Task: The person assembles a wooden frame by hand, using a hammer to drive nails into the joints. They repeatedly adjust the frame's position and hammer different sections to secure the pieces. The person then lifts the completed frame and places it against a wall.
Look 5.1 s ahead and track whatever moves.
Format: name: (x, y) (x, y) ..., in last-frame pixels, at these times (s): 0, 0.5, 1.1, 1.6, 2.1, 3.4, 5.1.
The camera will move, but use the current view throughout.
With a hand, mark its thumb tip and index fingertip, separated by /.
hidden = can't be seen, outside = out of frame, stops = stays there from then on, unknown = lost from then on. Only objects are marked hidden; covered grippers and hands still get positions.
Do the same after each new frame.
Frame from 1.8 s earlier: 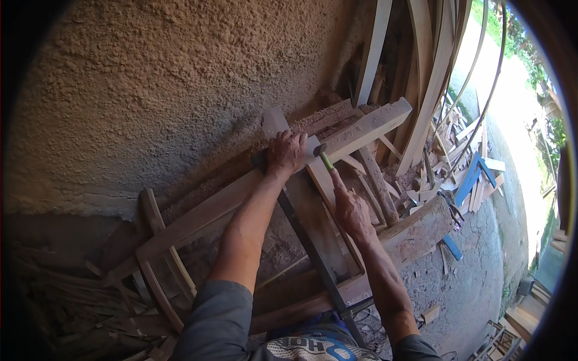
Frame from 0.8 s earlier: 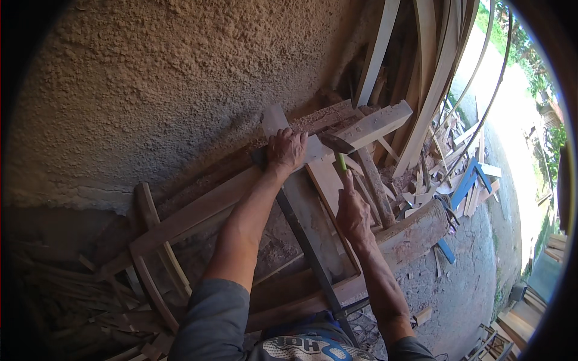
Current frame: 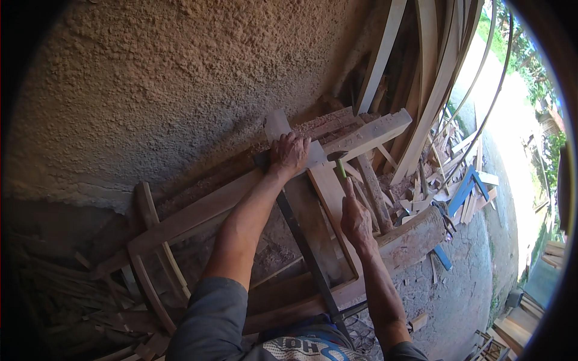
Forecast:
hammer with green handle: (342, 174) (337, 174) (344, 172) (349, 176) (330, 173) (335, 169) (340, 168)
left hand: (309, 138)/(301, 144) (329, 136)/(313, 148) (329, 135)/(314, 148) (330, 135)/(314, 148) (320, 143)/(318, 137) (326, 147)/(321, 136) (330, 134)/(315, 146)

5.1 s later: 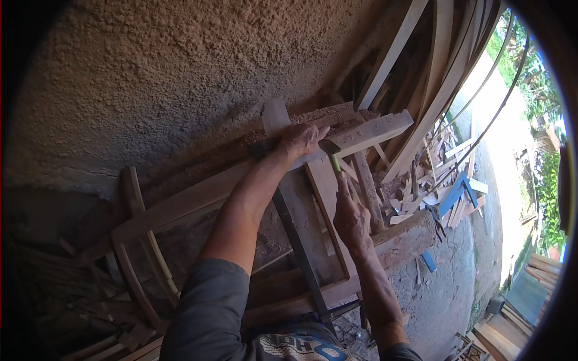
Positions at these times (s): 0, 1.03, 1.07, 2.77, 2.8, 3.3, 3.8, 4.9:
hammer with green handle: (337, 168) (387, 269) (390, 276) (386, 293) (385, 292) (387, 275) (379, 254) (323, 169)
left hand: (328, 131)/(310, 142) (337, 154)/(335, 150) (346, 172)/(345, 168) (378, 228)/(378, 226) (376, 225)/(377, 225) (289, 151)/(288, 152) (303, 155)/(299, 155) (305, 159)/(302, 158)
right hand: (344, 203)/(339, 172) (375, 276)/(378, 275) (378, 284)/(381, 284) (371, 303)/(370, 301) (371, 302)/(370, 300) (373, 286)/(372, 283) (365, 269)/(364, 267) (334, 202)/(332, 174)

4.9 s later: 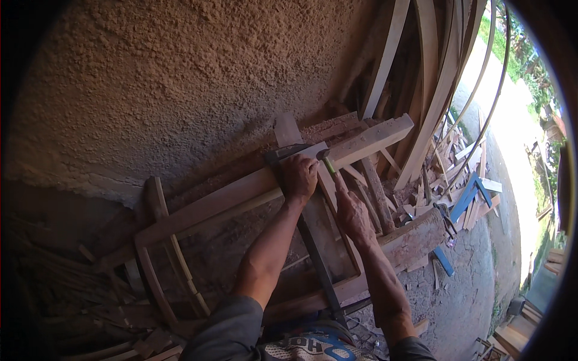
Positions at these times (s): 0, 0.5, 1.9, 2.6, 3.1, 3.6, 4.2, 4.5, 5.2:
left hand: (316, 163)/(313, 163) (316, 164)/(315, 163) (309, 146)/(301, 145) stops

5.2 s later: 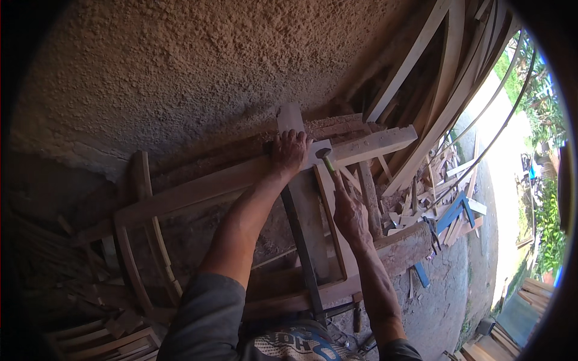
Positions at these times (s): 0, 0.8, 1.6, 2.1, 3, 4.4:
hammer with green handle: (331, 170) (404, 250) (398, 263) stops
long metal bar clamp: (298, 236) (298, 236) (311, 282) (304, 285) (302, 277) (306, 271)
left hand: (310, 141)/(301, 139) (313, 151)/(293, 135) (339, 293)/(349, 273) (327, 279)/(346, 264) (309, 277)/(316, 289) (324, 284)/(323, 283)
right hand: (340, 198)/(338, 174) (393, 258)/(403, 251) (344, 312)/(338, 310) (336, 299)/(339, 292) (338, 302)/(347, 291) (345, 304)/(355, 298)

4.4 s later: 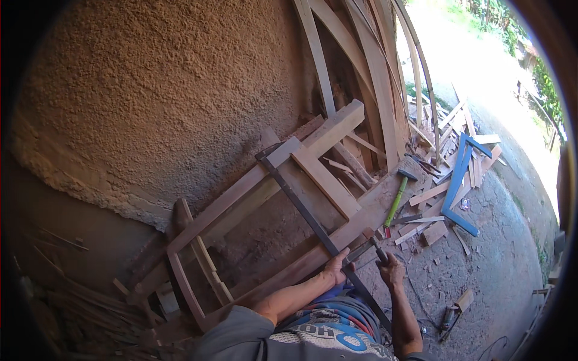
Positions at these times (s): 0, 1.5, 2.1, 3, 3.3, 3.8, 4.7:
long metal bar clamp: (321, 235) (324, 239) (318, 225) (247, 293) (255, 309) (257, 332) outside
left hand: (347, 248)/(349, 250) (351, 249)/(350, 250) (342, 243)/(352, 240) (185, 301)/(191, 291) (198, 334)/(199, 324) outside outside
right hand: (378, 263)/(386, 254) (396, 266)/(393, 269) (354, 293)/(355, 286) (384, 280)/(388, 276) (361, 268)/(367, 263) (340, 279)/(345, 273) (274, 354)/(277, 349)

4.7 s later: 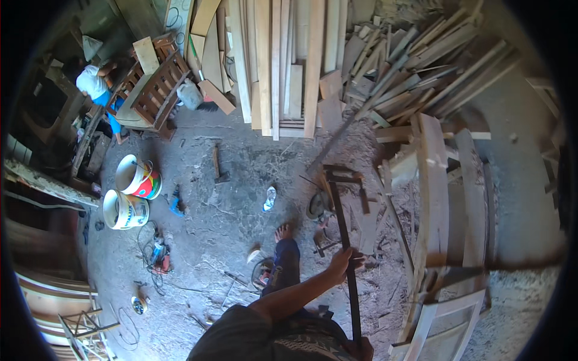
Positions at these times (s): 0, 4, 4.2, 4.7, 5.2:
left hand: (349, 245)/(356, 250) (338, 249)/(335, 249) (346, 247)/(343, 247) (350, 236)/(348, 238) (343, 240)/(340, 243)
right hand: (350, 338)/(352, 342) (236, 247)/(237, 248) outside unknown

